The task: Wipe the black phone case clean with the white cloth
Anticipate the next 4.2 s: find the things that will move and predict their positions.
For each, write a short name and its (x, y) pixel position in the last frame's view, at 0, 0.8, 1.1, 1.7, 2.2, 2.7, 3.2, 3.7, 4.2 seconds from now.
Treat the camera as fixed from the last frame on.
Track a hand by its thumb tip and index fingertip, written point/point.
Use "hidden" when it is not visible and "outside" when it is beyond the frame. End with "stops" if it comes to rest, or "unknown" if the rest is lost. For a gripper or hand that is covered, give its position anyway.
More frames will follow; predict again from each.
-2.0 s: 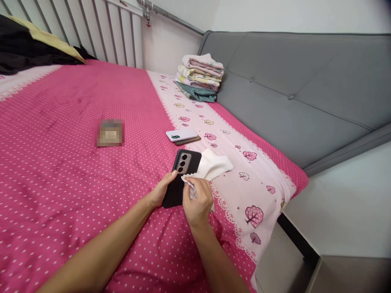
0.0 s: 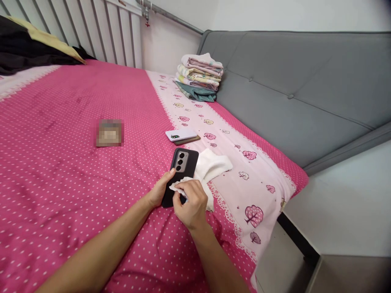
right hand: (181, 191)/(175, 188) (186, 186)/(180, 182) (188, 184)/(182, 180) stops

